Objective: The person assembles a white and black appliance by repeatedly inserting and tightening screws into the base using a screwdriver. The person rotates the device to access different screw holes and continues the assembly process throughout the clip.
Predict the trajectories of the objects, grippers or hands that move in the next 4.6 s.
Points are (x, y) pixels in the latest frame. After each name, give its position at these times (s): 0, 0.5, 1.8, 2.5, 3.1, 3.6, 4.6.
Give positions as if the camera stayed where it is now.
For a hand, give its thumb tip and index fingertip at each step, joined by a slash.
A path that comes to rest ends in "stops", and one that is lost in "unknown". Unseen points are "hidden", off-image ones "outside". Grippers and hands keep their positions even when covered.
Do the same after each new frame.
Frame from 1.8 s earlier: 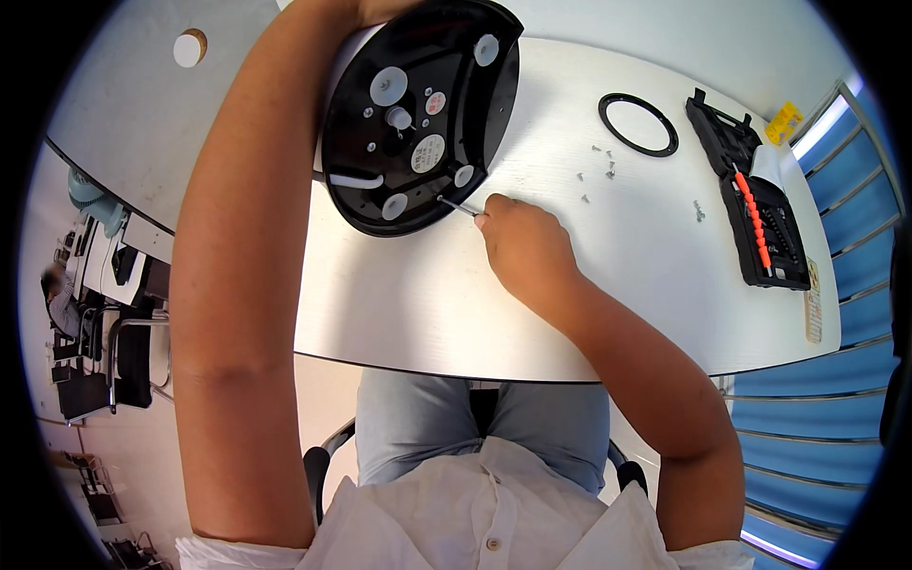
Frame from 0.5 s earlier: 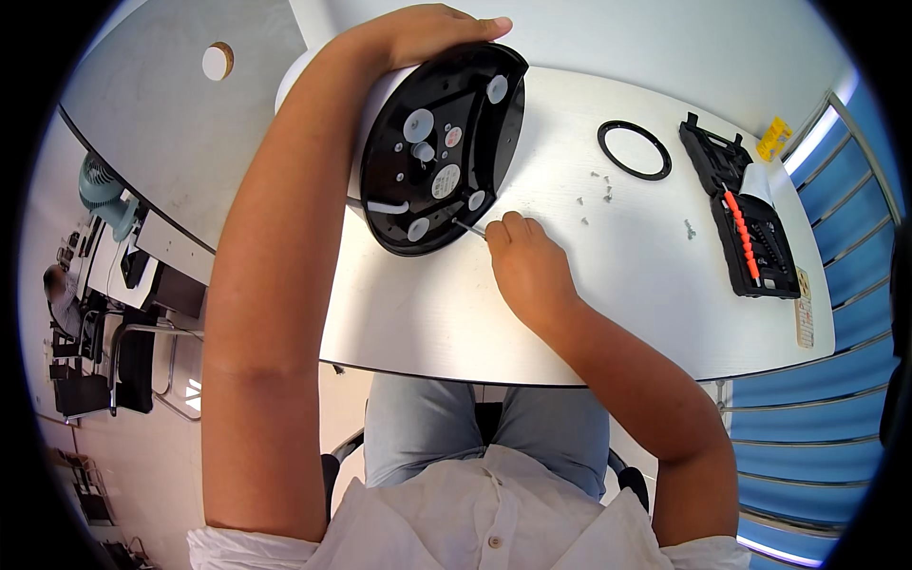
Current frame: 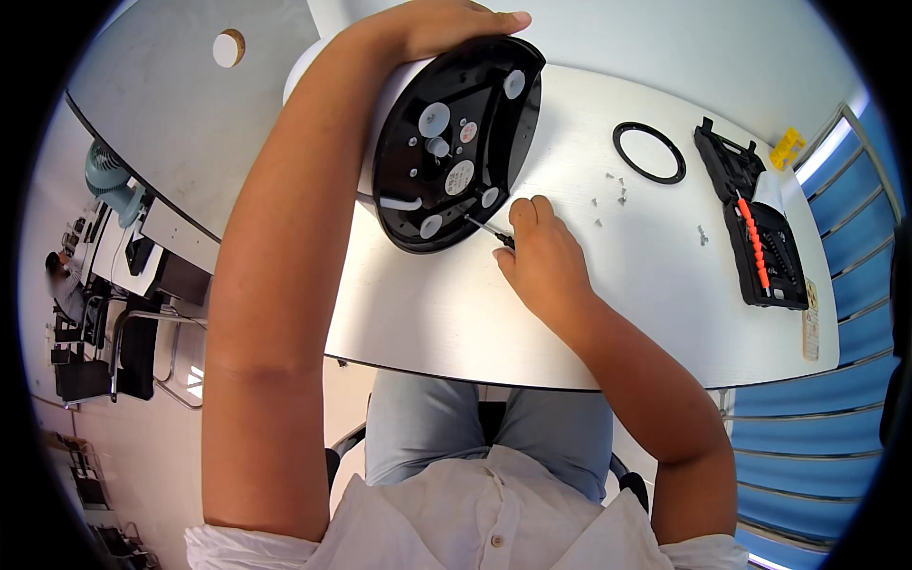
black-handled screwdriver: (502, 237) (501, 235) (500, 233) (507, 231) (503, 231) (502, 230) (591, 205)
left hand: (529, 21)/(489, 45) (529, 19)/(492, 43) (527, 30)/(491, 50) (516, 30)/(497, 46) (518, 31)/(489, 44) (511, 27)/(485, 46) (502, 31)/(485, 51)
right hand: (512, 246)/(515, 224) (505, 245)/(519, 247) (514, 240)/(515, 233) (507, 240)/(525, 234) (509, 237)/(522, 237) (507, 241)/(520, 247) (598, 219)/(600, 219)

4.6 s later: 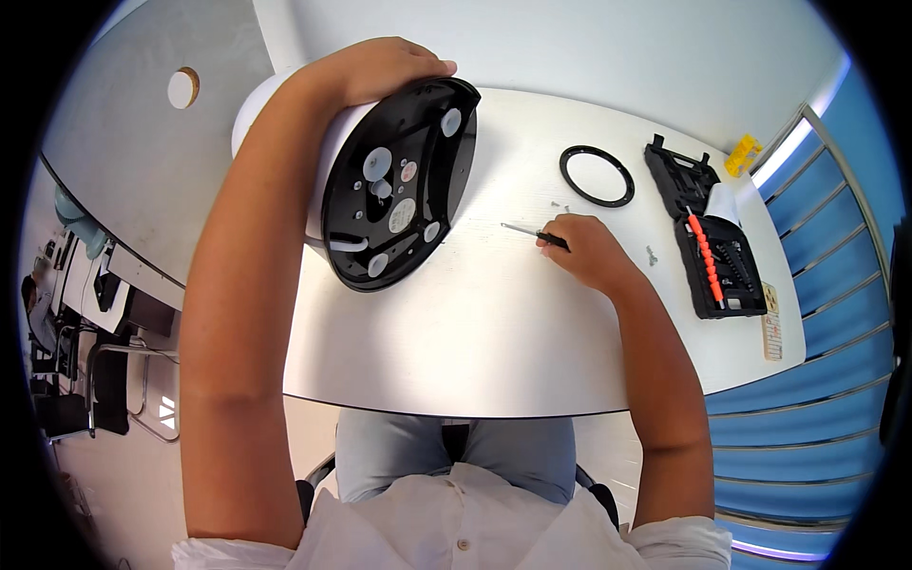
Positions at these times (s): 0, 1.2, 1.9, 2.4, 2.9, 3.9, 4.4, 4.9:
white and black appliance: (376, 171) (348, 203) (337, 205) (337, 204) (341, 203) (342, 199) stops
black-handled screwdriver: (540, 235) (441, 247) (432, 217) (428, 211) (436, 187) (434, 199) (431, 195) (439, 197)
left hand: (449, 69)/(433, 88) (381, 87)/(395, 95) (393, 96)/(394, 98) (391, 95)/(393, 97) (396, 93)/(398, 93) stops
right hand: (547, 249)/(550, 249) (462, 239)/(454, 234) (438, 201)/(430, 196) (438, 198)/(426, 194) (449, 194)/(436, 182) stops

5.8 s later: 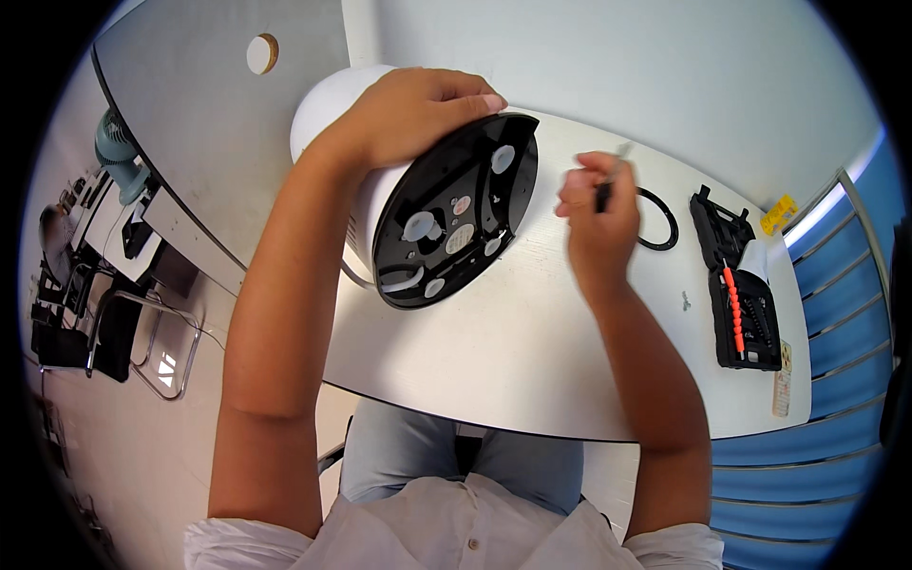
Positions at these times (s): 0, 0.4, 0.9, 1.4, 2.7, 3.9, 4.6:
black-handled screwdriver: (607, 185) (530, 239) (524, 242) (524, 240) (526, 235) (527, 231) (531, 226)
left hand: (491, 104)/(483, 111) (465, 107)/(478, 106) unknown
right hand: (565, 169)/(575, 167) (542, 263)/(542, 259) (533, 262)/(534, 254) (532, 259)/(537, 254) (534, 253)/(541, 241) (529, 243)/(547, 237) (531, 235)/(554, 246)

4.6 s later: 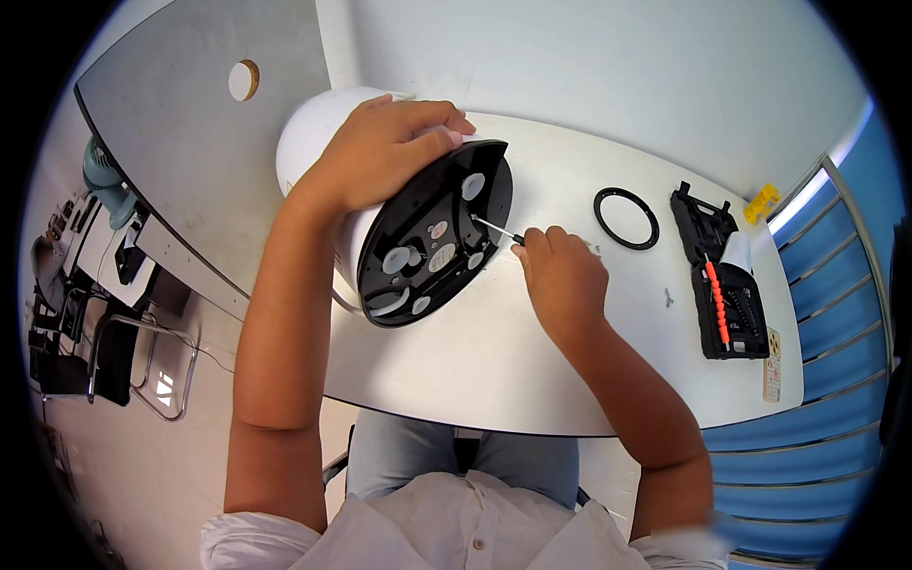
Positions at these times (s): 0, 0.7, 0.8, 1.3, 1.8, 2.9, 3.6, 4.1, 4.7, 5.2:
left hand: (444, 136)/(452, 131) (454, 137)/(459, 134) (453, 138)/(456, 134) (460, 134)/(464, 134) (458, 130)/(465, 137) (463, 128)/(467, 134) (460, 133)/(467, 136) stops

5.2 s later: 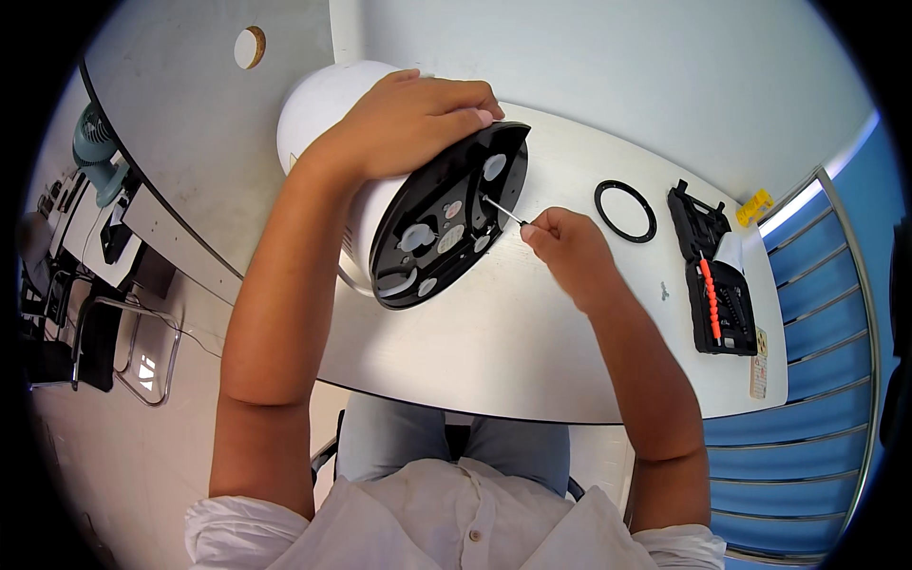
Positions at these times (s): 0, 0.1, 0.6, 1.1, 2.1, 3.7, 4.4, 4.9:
black-handled screwdriver: (522, 224) (518, 226) (524, 223) (519, 227) (652, 204) (553, 120) (527, 135) (524, 136)
right hand: (522, 234)/(531, 244) (521, 231)/(524, 249) (528, 241)/(545, 242) (525, 232)/(533, 256) (635, 215)/(628, 224) (529, 139)/(526, 134) (518, 145)/(515, 133) (515, 143)/(513, 135)

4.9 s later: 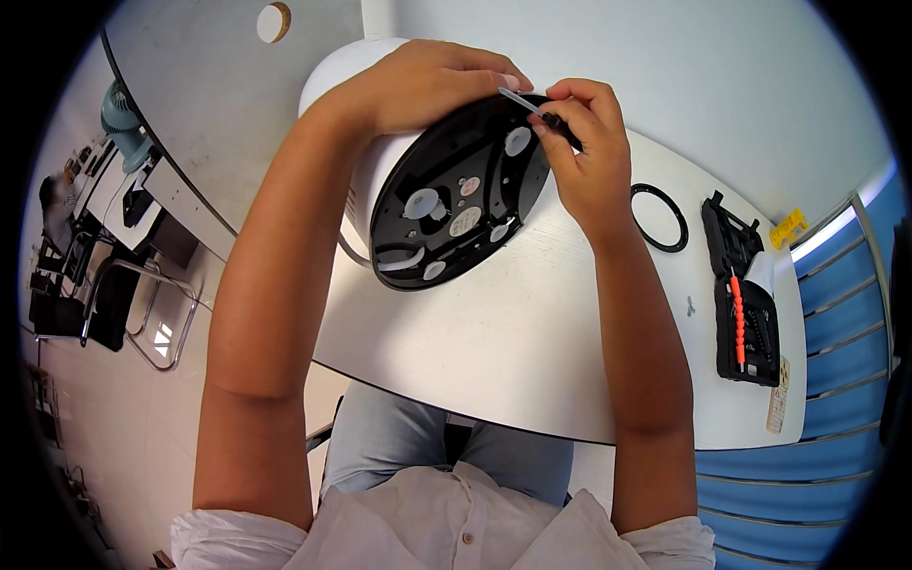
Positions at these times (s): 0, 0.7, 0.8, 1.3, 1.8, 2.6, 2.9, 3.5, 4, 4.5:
black-handled screwdriver: (549, 118) (555, 104) (554, 98) (557, 102) (638, 143) (592, 146) (589, 144) (586, 145) (588, 146) (582, 138)
right hand: (539, 126)/(537, 116) (546, 117)/(563, 101) (540, 117)/(563, 104) (535, 118)/(558, 111) (653, 165)/(654, 156) (610, 168)/(619, 166) (606, 166)/(618, 160) (605, 166)/(626, 161) (589, 161)/(618, 156) (587, 150)/(607, 161)

